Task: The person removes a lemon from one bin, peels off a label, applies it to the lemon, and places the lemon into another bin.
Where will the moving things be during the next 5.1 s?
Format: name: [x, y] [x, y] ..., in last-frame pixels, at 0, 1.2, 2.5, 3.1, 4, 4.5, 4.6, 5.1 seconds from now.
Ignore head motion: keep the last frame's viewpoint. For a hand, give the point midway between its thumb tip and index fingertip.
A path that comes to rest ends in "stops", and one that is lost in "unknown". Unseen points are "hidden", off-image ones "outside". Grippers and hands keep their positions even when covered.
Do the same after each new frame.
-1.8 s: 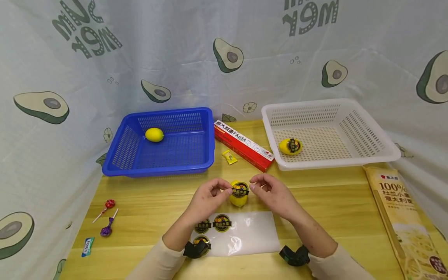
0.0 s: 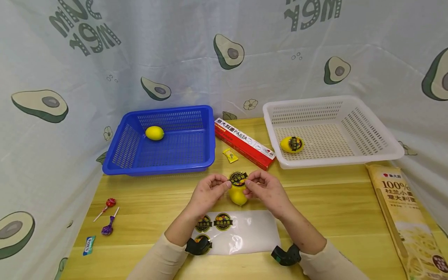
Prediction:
yellow lemon: [239, 195] [239, 195] [238, 191] [247, 186] [239, 186] [238, 188] stops
round black and gold label: [238, 179] [238, 186] [237, 189] [249, 192] [241, 192] stops
left hand: [238, 185] [238, 189] [242, 186] [251, 187] [250, 181] [247, 185] [246, 185] [238, 182]

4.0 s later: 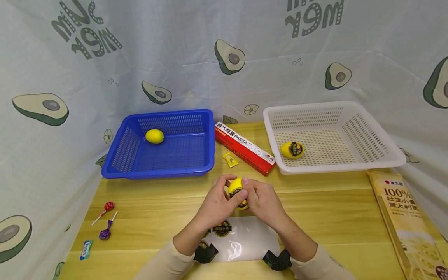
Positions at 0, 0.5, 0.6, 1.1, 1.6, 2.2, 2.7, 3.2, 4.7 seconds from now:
yellow lemon: [239, 192] [237, 194] [237, 194] [238, 196] [238, 188] [248, 184] [248, 185] [245, 186] [242, 196]
round black and gold label: [240, 198] [239, 200] [239, 201] [237, 199] [239, 188] [251, 186] [246, 187] [247, 188] [238, 200]
left hand: [250, 186] [247, 190] [246, 190] [238, 187] [243, 180] [246, 186] [249, 180] [257, 187] [254, 189]
right hand: [250, 189] [248, 190] [248, 190] [246, 190] [250, 182] [254, 178] [258, 176] [262, 176] [256, 180]

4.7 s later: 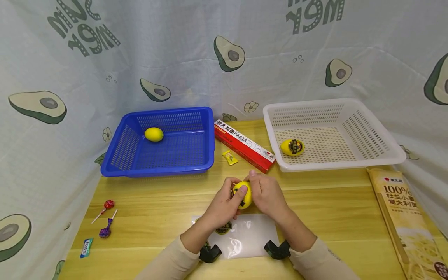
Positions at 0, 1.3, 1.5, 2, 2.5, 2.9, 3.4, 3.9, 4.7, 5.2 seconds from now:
yellow lemon: [242, 194] [238, 186] [240, 184] [241, 184] [242, 184] [241, 186] [243, 186] [291, 132] [289, 129] [288, 136]
round black and gold label: [238, 198] [238, 186] [241, 184] [241, 185] [243, 185] [241, 187] [245, 190] [296, 136] [293, 128] [293, 134]
left hand: [254, 187] [241, 174] [248, 175] [253, 186] [253, 183] [248, 185] [252, 184] [305, 133] [299, 129] [289, 123]
right hand: [256, 178] [249, 175] [252, 173] [253, 172] [254, 172] [259, 176] [346, 164] stops

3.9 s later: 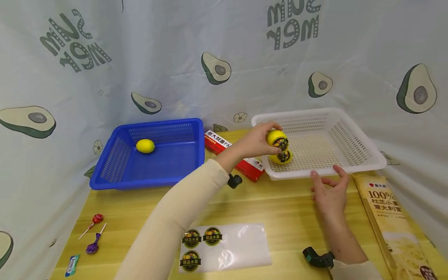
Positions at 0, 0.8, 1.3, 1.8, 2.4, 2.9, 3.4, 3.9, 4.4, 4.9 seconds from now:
yellow lemon: [145, 146] [145, 146] [145, 146] [145, 146] [142, 146] [144, 145] [146, 137] [156, 171] [210, 205] [222, 203]
left hand: [290, 141] [287, 137] [276, 131] [205, 146] [149, 140] [154, 144] [157, 137] [170, 171] [222, 204] [233, 199]
right hand: [334, 169] [334, 169] [332, 169] [272, 174] [198, 165] [197, 166] [197, 166] [211, 158] [239, 224] [237, 236]

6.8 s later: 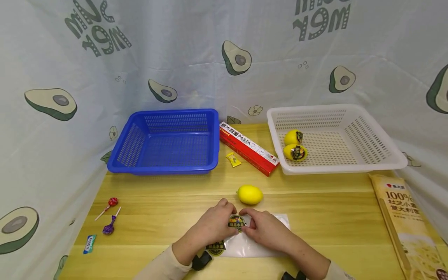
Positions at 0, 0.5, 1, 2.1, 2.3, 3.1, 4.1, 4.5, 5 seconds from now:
round black and gold label: [237, 223] [236, 222] [238, 219] [251, 198] [252, 198] [253, 195] stops
left hand: [245, 226] [245, 226] [244, 228] [250, 204] stops
right hand: [248, 224] [247, 223] [252, 219] [267, 202] [266, 199] [265, 196] stops

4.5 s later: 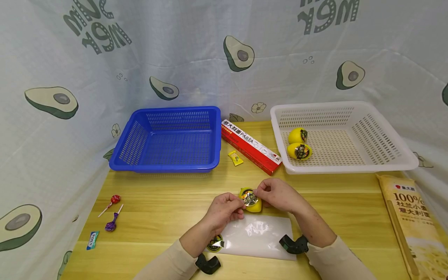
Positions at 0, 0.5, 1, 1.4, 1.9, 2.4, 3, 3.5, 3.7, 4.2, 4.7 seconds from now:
yellow lemon: [251, 200] [251, 200] [244, 192] [246, 180] [243, 180] [244, 179] [244, 176] [250, 179] [251, 179] [249, 180] [243, 176]
round black and gold label: [249, 198] [248, 197] [245, 190] [247, 182] [245, 183] [245, 182] [245, 178] [253, 183] [252, 184] [247, 184] [243, 181]
left hand: [251, 205] [251, 205] [249, 189] [250, 175] [248, 172] unknown
right hand: [264, 197] [264, 196] [260, 191] [263, 181] [259, 181] [260, 180] [259, 172] [254, 178] [254, 178] [255, 179] [254, 174]

